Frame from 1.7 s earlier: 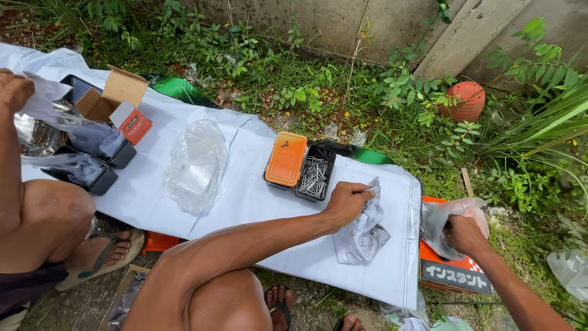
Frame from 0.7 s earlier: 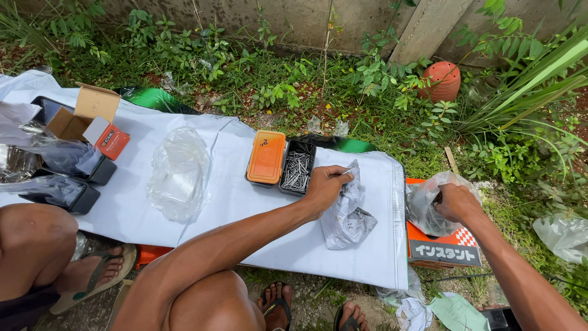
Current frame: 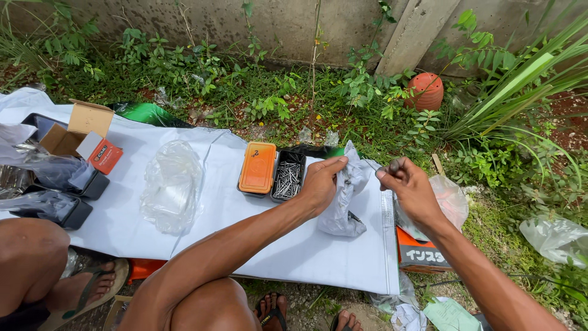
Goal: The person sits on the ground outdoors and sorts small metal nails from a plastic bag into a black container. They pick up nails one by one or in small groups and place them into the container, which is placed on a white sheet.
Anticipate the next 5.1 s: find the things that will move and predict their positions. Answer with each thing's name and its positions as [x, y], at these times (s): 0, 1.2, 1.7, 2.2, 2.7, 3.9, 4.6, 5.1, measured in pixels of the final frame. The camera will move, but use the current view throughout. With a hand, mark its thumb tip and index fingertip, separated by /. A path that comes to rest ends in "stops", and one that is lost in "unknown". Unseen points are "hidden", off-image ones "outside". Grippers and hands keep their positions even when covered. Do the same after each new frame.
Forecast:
small metal nail: hidden [365, 169] [362, 169] [360, 168] [359, 167] hidden [362, 156] [362, 161]
left hand: [348, 160]/[352, 154] [359, 160]/[357, 155] [360, 162]/[356, 158] [357, 159]/[353, 155] [356, 158]/[352, 154] [351, 152]/[349, 148] [363, 162]/[360, 158] [364, 170]/[361, 161]
right hand: [382, 174]/[389, 171] [361, 174]/[372, 172] [361, 171]/[373, 175] [358, 173]/[369, 178] [357, 174]/[368, 179] [356, 172]/[372, 166] [363, 158]/[371, 144] [362, 162]/[364, 150]

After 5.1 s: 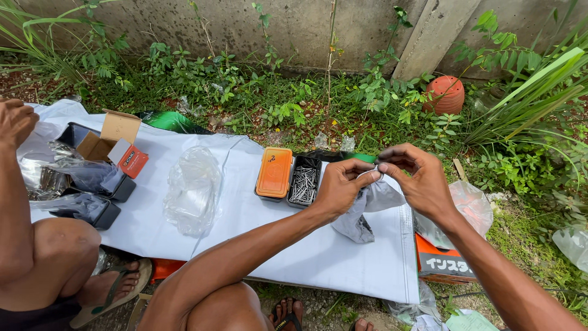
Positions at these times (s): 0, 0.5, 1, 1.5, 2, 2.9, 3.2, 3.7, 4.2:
left hand: [380, 174]/[377, 165] [379, 173]/[374, 166] [373, 166]/[373, 162] [372, 168]/[372, 164] [375, 171]/[374, 166] [376, 174]/[371, 168] [376, 174]/[372, 168] [377, 170]/[372, 165] [368, 165]/[369, 163]
right hand: [378, 167]/[379, 154] [383, 161]/[386, 156] [374, 170]/[379, 147] [385, 156]/[386, 144] [384, 157]/[385, 147] [377, 164]/[377, 155] [384, 157]/[387, 149] [379, 161]/[383, 153] [387, 158]/[389, 151]

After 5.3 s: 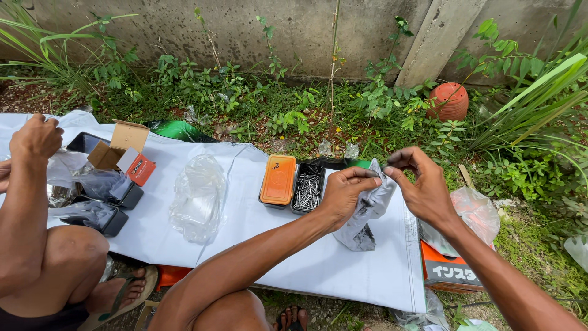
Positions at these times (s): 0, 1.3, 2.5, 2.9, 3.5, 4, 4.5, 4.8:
left hand: [381, 180]/[377, 174] [384, 176]/[386, 175] [374, 174]/[378, 172] [382, 180]/[379, 174] [378, 173]/[382, 174] [371, 169]/[372, 165] [385, 179]/[385, 172] [385, 182]/[383, 172]
right hand: [387, 168]/[390, 159] [384, 169]/[385, 160] [390, 166]/[393, 158] [383, 169]/[386, 162] [389, 166]/[395, 155] [384, 181]/[389, 160] [388, 169]/[389, 157] [387, 170]/[386, 161]

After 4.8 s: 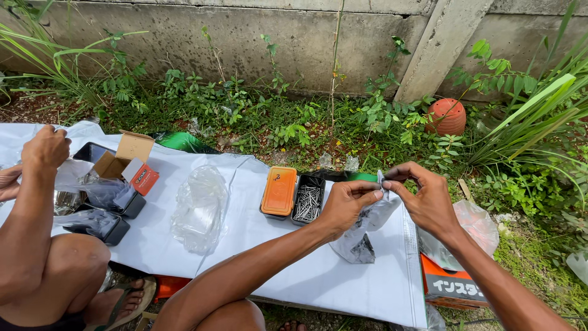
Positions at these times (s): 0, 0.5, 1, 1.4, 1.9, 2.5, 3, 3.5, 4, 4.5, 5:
stained grey-white cloth: [367, 222] [366, 221] [362, 219] [366, 222] [365, 221] [365, 250] [355, 235] [354, 232] [355, 232] [352, 229] [350, 229]
left hand: [384, 193]/[382, 184] [385, 192]/[382, 184] [374, 184]/[373, 179] [381, 191]/[377, 185] [379, 191]/[375, 185] [374, 233]/[370, 225] [361, 207]/[361, 205] [359, 200]/[362, 195] [361, 201]/[364, 197] [358, 198]/[362, 194] [357, 196]/[360, 191]
right hand: [385, 181]/[385, 173] [386, 181]/[389, 171] [397, 177]/[397, 170] [396, 170]/[405, 164] [385, 177]/[391, 171] [324, 186]/[324, 178] [476, 220]/[469, 220] [442, 246]/[448, 240] [441, 243]/[441, 238] [453, 238]/[446, 240] [486, 203]/[471, 194]

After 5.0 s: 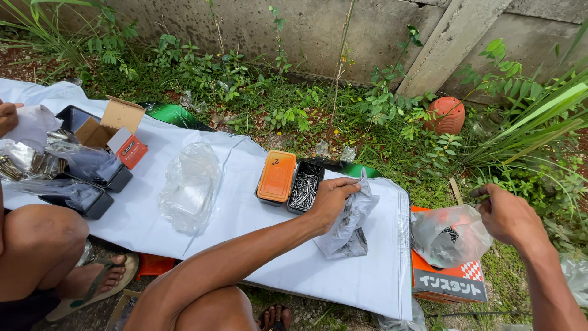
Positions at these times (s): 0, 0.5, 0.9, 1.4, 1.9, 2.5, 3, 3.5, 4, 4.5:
stained grey-white cloth: [350, 221] [366, 221] [360, 218] [366, 220] stops
left hand: [360, 188]/[364, 183] [371, 187]/[375, 188] [377, 187]/[376, 178] [379, 191]/[381, 184] [383, 193]/[383, 187] [385, 188]/[385, 181] [381, 187]/[380, 181] [384, 194]/[382, 185] stops
right hand: [489, 206]/[473, 196] [386, 194]/[385, 172] [382, 200]/[390, 174] [388, 184]/[386, 172] [390, 189]/[388, 178] [388, 185]/[385, 175] [383, 191]/[384, 175] [386, 186]/[382, 173] [385, 188]/[380, 176] [387, 183]/[383, 177]

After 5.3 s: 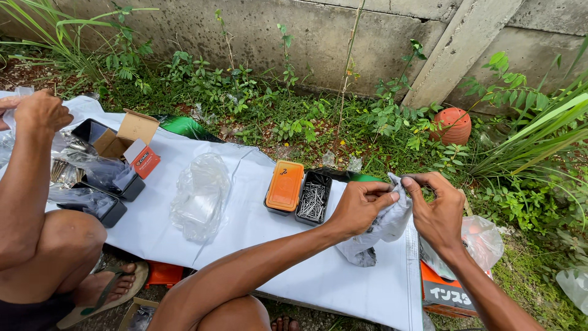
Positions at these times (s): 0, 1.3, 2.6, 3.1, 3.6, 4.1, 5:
stained grey-white cloth: [380, 225] [379, 225] [375, 225] [374, 227] [366, 219] [369, 222] [367, 226]
small metal nail: [401, 182] [423, 179] [406, 188] [395, 188] hidden hidden hidden
left hand: [400, 196]/[398, 188] [385, 188]/[388, 188] [385, 190]/[387, 190] [393, 195]/[391, 191] [383, 178]/[383, 175] [391, 183]/[390, 181] [392, 185]/[388, 186]
right hand: [407, 176]/[403, 178] [432, 169]/[425, 168] [416, 180]/[408, 174] [399, 186]/[391, 176] [387, 193]/[384, 190] [389, 199]/[389, 205] [392, 198]/[395, 205]

